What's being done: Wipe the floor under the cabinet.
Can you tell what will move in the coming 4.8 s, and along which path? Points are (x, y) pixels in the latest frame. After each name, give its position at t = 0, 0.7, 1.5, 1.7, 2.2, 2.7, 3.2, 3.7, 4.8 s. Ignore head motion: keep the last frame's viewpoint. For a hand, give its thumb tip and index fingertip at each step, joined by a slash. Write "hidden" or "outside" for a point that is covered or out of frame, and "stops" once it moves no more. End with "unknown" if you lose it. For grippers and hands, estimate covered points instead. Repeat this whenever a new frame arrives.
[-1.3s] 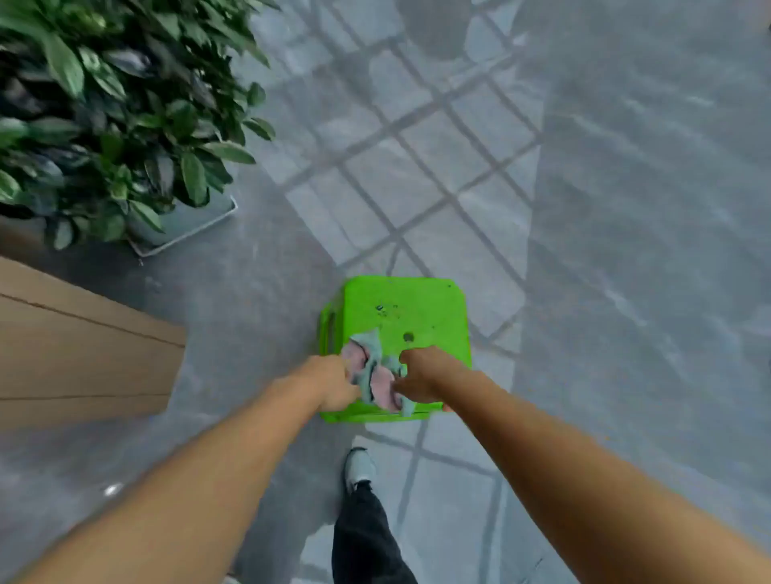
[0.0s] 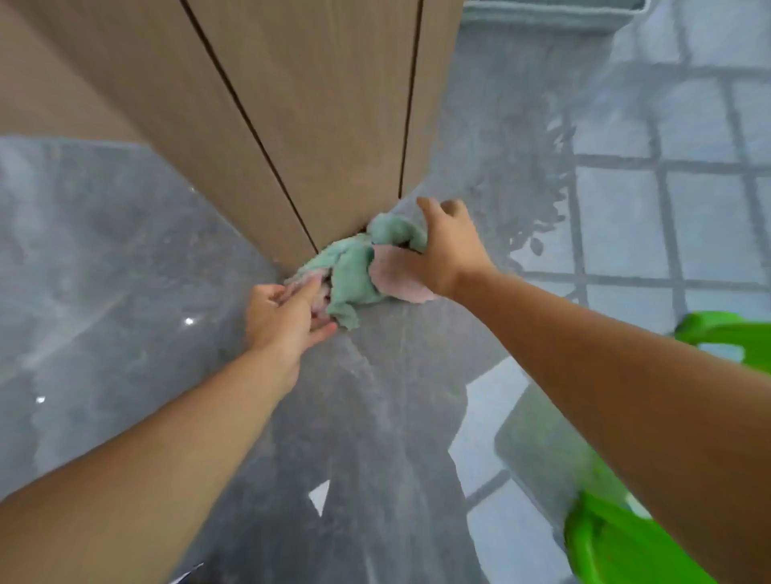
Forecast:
green and pink rag: (359, 270) (346, 278) (294, 310) (398, 250) (304, 334) (248, 356) (132, 209) (227, 325) (212, 305)
left hand: (319, 277)/(299, 289) (249, 355)/(172, 343) (270, 349)/(161, 328) (262, 343)/(159, 327) (261, 355)/(159, 331) (148, 368)/(86, 377) (159, 371)/(94, 380) stops
right hand: (395, 250)/(416, 207) (271, 313)/(364, 240) (243, 367)/(303, 283) (373, 243)/(423, 201) (280, 348)/(315, 278) (219, 408)/(213, 332) (98, 232)/(94, 181) (207, 365)/(203, 302) (177, 338)/(156, 276)

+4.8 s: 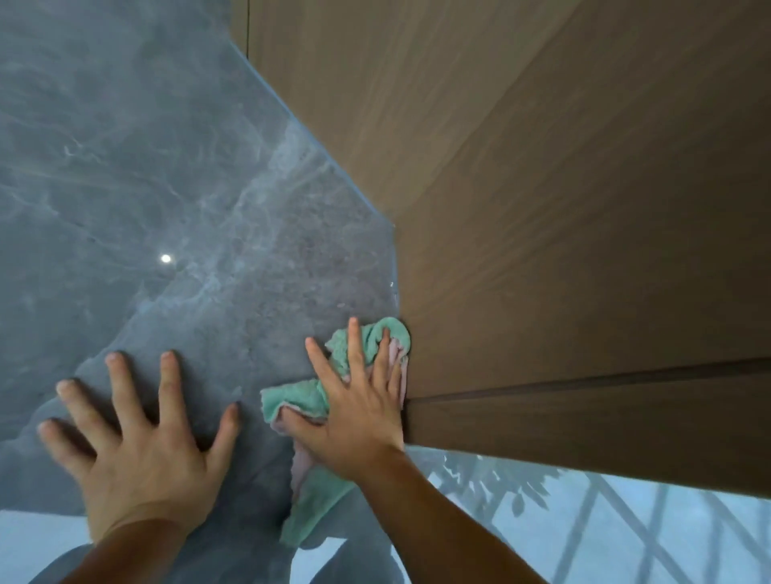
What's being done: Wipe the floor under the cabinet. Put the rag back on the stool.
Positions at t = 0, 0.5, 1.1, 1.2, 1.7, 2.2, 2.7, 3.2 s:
green and pink rag: (337, 403) (331, 317) (328, 303) (326, 306) (337, 580) outside hidden hidden
left hand: (234, 414)/(169, 361) (231, 411)/(163, 364) (233, 413)/(165, 364) (231, 416)/(164, 365) (230, 410)/(163, 363) (256, 436)/(208, 389) unknown
right hand: (281, 404)/(315, 332) (281, 307)/(310, 250) (296, 272)/(315, 217) (293, 278)/(312, 223) (281, 580)/(305, 470) (362, 575)/(421, 532) unknown

